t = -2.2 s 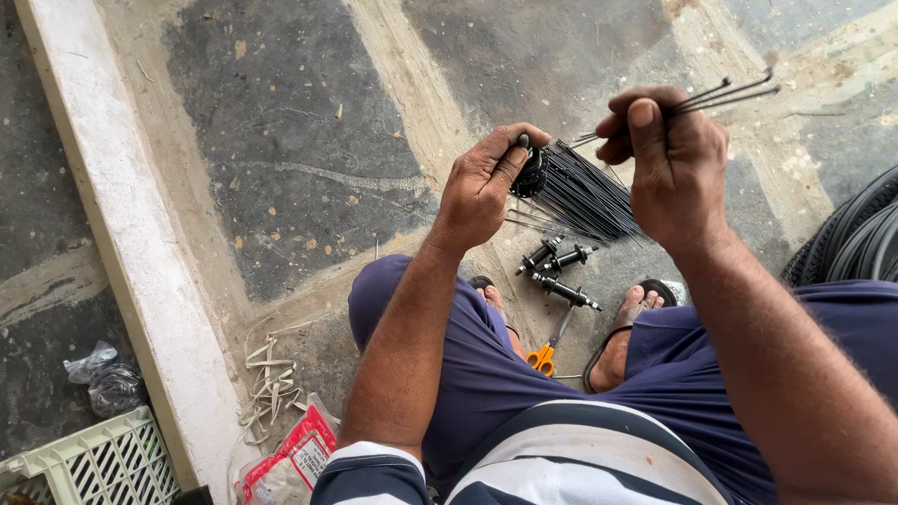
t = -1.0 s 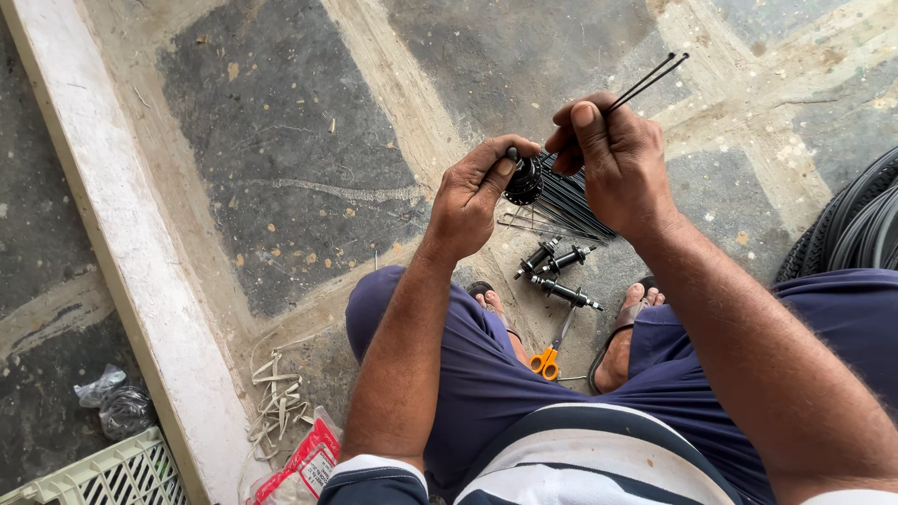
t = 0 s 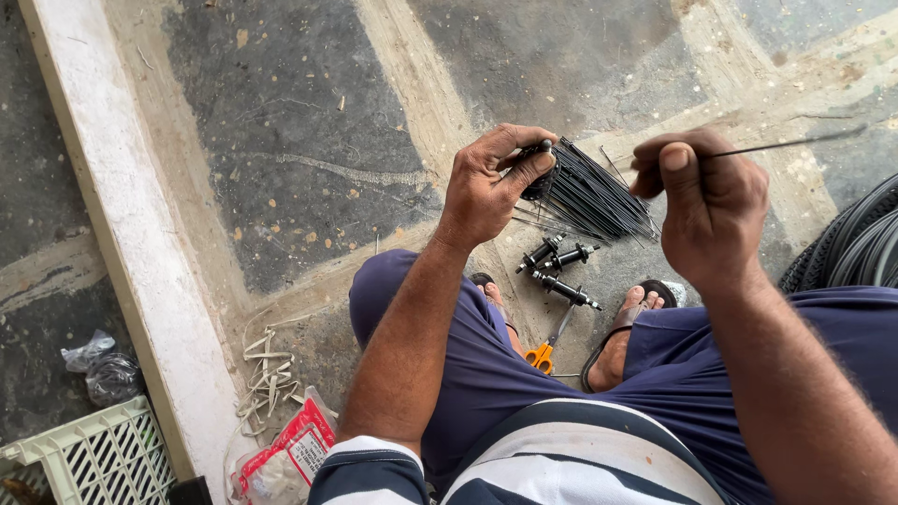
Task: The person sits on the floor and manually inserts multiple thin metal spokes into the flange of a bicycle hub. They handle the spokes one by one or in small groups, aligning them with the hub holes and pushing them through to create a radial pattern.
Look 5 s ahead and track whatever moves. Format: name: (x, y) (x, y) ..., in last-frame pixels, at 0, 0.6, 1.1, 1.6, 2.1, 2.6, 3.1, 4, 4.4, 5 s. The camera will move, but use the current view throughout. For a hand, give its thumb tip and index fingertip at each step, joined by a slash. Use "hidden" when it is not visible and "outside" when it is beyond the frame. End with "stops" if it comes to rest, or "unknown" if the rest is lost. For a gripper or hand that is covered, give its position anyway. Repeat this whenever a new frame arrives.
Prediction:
black bicycle hub: (535, 168) (533, 167) (532, 163) (521, 154) (522, 135) (517, 142) (518, 145) (533, 164) (540, 167) (547, 168)
small bunch of black spokes: (744, 150) (646, 156) (588, 167) hidden hidden hidden hidden hidden hidden hidden
small bunch of black spokes: hidden hidden hidden hidden hidden (594, 177) (676, 144) (879, 240) (712, 180) (656, 168)
left hand: (550, 157)/(554, 143) (553, 157)/(550, 143) (550, 148)/(542, 136) (535, 147)/(526, 134) (534, 134)/(524, 121) (535, 130)/(525, 122) (531, 126)/(523, 118) (547, 148)/(540, 138) (559, 158)/(551, 147) (567, 157)/(558, 149)
right hand: (676, 146)/(646, 163) (595, 159)/(579, 165) (551, 177)/(557, 166) (622, 177)/(633, 166) (602, 198)/(601, 190) (594, 184)/(597, 180) (658, 152)/(645, 151) (840, 243)/(839, 244) (643, 171)/(633, 172) (610, 166)/(596, 175)

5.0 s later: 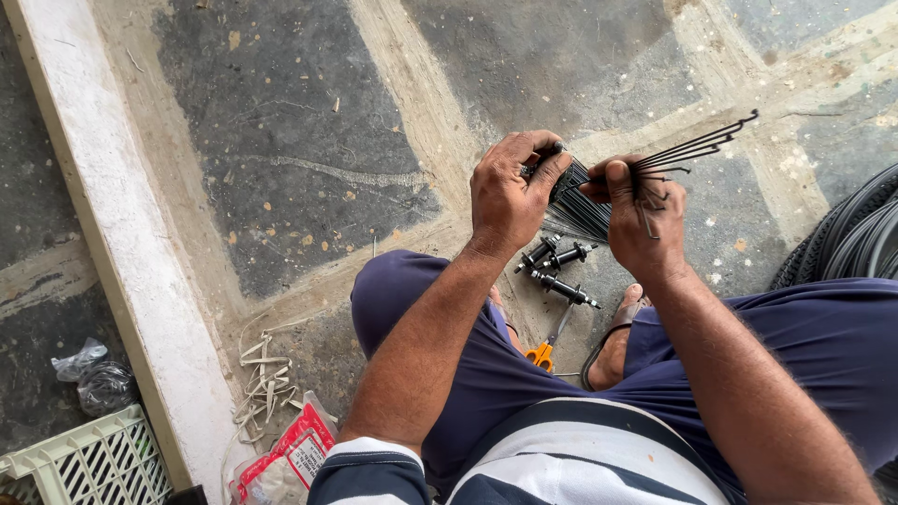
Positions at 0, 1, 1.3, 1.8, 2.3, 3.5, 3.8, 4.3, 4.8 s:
small bunch of black spokes: (657, 166) (621, 177) (676, 149) (638, 151) (678, 149) (687, 108) (664, 113) (690, 117) (614, 164)
right hand: (611, 164)/(596, 174) (604, 153)/(598, 161) (636, 139)/(612, 154) (604, 143)/(591, 161) (641, 138)/(627, 148) (639, 95)/(617, 129) (608, 112)/(599, 141) (634, 99)/(626, 122) (575, 142)/(587, 147)

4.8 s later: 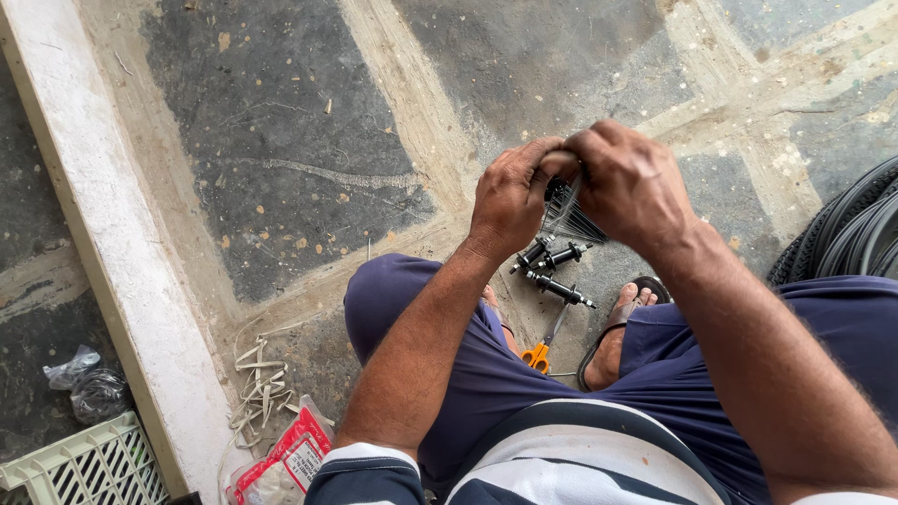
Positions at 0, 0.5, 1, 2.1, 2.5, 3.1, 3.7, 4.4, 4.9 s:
black bicycle hub: (553, 177) (552, 174) (552, 175) (553, 177) (544, 182) (543, 187) (537, 181) (533, 171) (514, 150)
small bunch of black spokes: (606, 166) (671, 121) (671, 146) (695, 149) (743, 125) (679, 125) (656, 113) hidden hidden
left hand: (558, 158)/(565, 149) (553, 161)/(566, 149) (543, 161)/(561, 148) (548, 159)/(567, 147) (561, 173)/(562, 159) (566, 176)/(558, 167) (561, 164)/(549, 155) (545, 159)/(535, 153) (526, 139)/(515, 133)
right hand: (567, 144)/(579, 149) (616, 114)/(604, 121) (633, 117)/(630, 112) (638, 118)/(624, 111) (682, 135)/(654, 150) (624, 139)/(614, 138) (603, 131)/(598, 138) (590, 150)/(576, 133) (557, 149)/(556, 141)

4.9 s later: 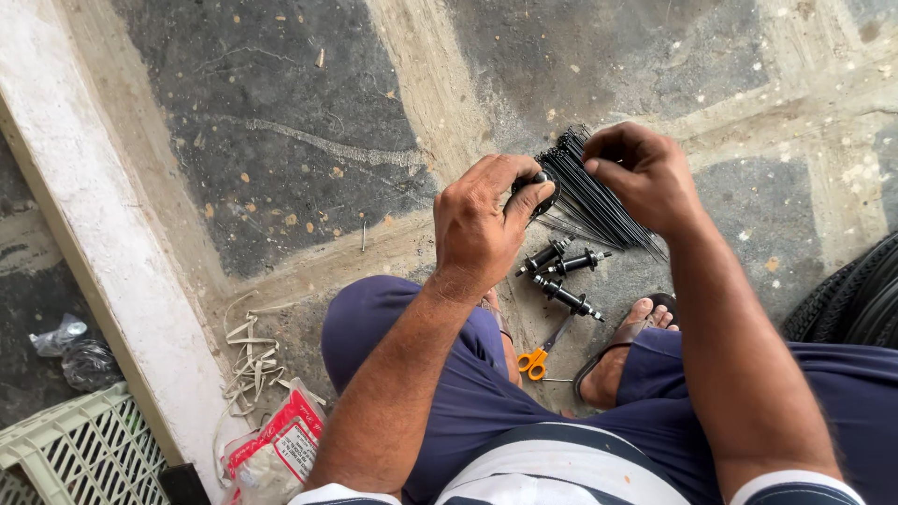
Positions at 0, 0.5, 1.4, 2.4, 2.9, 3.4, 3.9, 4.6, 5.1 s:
black bicycle hub: (535, 194) (527, 182) (546, 195) (534, 191) (542, 191) (551, 203) (550, 203) (562, 213) (567, 213)
small bunch of black spokes: hidden hidden hidden hidden (620, 175) (710, 193) (743, 194) (784, 209) (604, 213)
left hand: (551, 182)/(537, 172) (542, 168)/(528, 166) (563, 185)/(550, 175) (550, 186)/(537, 173) (560, 182)/(551, 174) (574, 198)/(563, 192) (572, 196)/(560, 186) (585, 204)/(576, 194) (584, 202)/(579, 190)
right hand: (588, 163)/(588, 150) (554, 194)/(567, 175) (648, 99)/(649, 100) (615, 198)/(614, 191) (616, 200)/(613, 193) (687, 219)/(684, 205) (710, 207)/(700, 200) (731, 196)/(693, 198) (624, 204)/(615, 198)

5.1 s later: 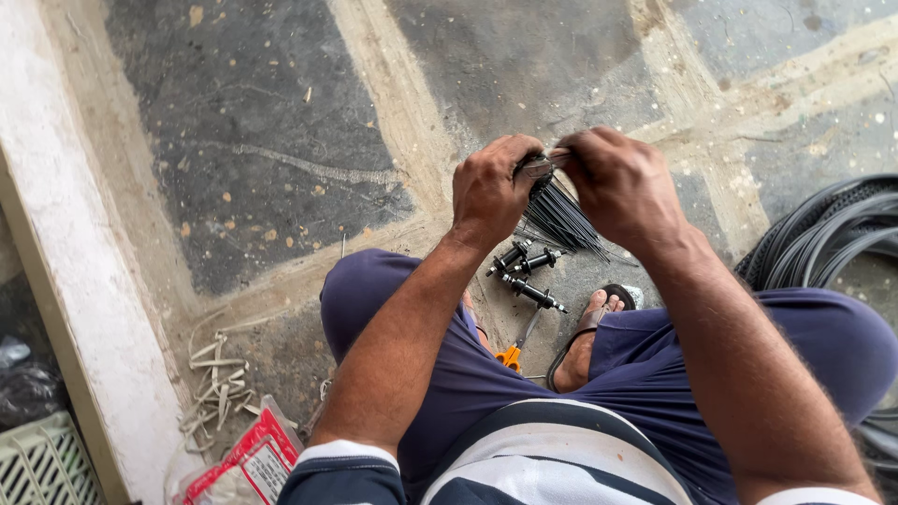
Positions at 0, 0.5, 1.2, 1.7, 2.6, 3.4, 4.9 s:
black bicycle hub: (533, 171) (533, 172) (570, 194) (634, 205) (633, 185) (536, 180) (503, 241)
small bunch of black spokes: (561, 159) (638, 120) (596, 172) (610, 147) (694, 129) (830, 199) (602, 251)
left hand: (545, 159)/(540, 152) (547, 163)/(541, 151) (583, 174)/(577, 160) (685, 231)/(678, 210) (621, 217)/(642, 222) (534, 163)/(498, 171) (491, 200)/(449, 201)
right hand: (576, 145)/(568, 149) (601, 121)/(588, 141) (558, 232)/(573, 182) (608, 184)/(601, 156) (657, 144)/(666, 144) (815, 183)/(788, 174) (547, 249)/(556, 237)

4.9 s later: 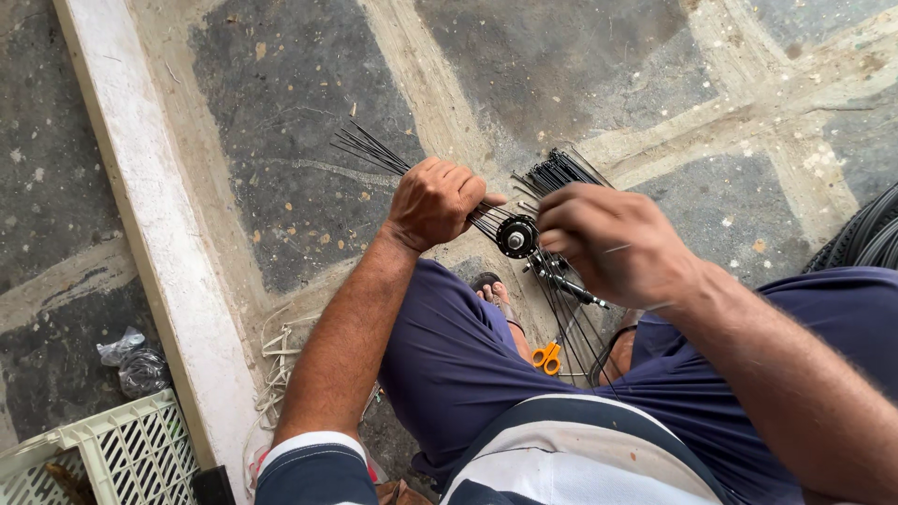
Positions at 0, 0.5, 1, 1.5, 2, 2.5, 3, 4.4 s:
black bicycle hub: (518, 236) (501, 223) (506, 223) (504, 224) (505, 219) (506, 216) (487, 193) (491, 172)
small bunch of black spokes: (589, 241) (629, 137) (565, 163) (558, 143) (609, 125) (541, 161) hidden hidden
left hand: (504, 196)/(464, 200) (487, 188)/(450, 194) (494, 190)/(454, 194) (493, 192)/(449, 195) (491, 186)/(450, 193) (490, 183)/(452, 191) (463, 167)/(429, 183) (460, 146)/(430, 167)
right hand: (532, 241)/(544, 229) (572, 151)/(564, 167) (533, 180)/(536, 187) (528, 157)/(527, 176) (562, 137)/(549, 143) (507, 176)/(507, 171) (745, 10)/(680, 41) (655, 185)/(655, 182)

